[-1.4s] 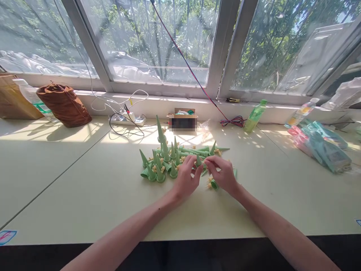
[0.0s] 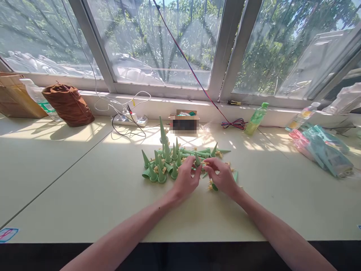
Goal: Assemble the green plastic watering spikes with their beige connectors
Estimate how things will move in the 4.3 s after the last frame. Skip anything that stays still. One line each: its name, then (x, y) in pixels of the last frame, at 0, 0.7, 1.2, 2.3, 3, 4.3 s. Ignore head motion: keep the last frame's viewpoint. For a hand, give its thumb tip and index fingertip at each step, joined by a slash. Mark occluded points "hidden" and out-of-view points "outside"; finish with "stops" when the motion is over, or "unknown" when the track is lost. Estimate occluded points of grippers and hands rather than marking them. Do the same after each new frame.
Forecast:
green plastic watering spike: (197, 161) (199, 163) (202, 163) (203, 168) (206, 173) (206, 166)
small beige connector: (204, 166) (204, 167) hidden (208, 162) (210, 161) (211, 162)
left hand: (201, 166)/(201, 167) (204, 170)/(207, 161) (205, 172)/(208, 162) (203, 159)/(203, 161) (206, 168)/(203, 162) (207, 164)/(206, 175)
right hand: (205, 166)/(204, 164) (205, 167)/(205, 171) (207, 164)/(210, 174) (209, 161)/(208, 166) (211, 160)/(213, 170) (213, 160)/(212, 168)

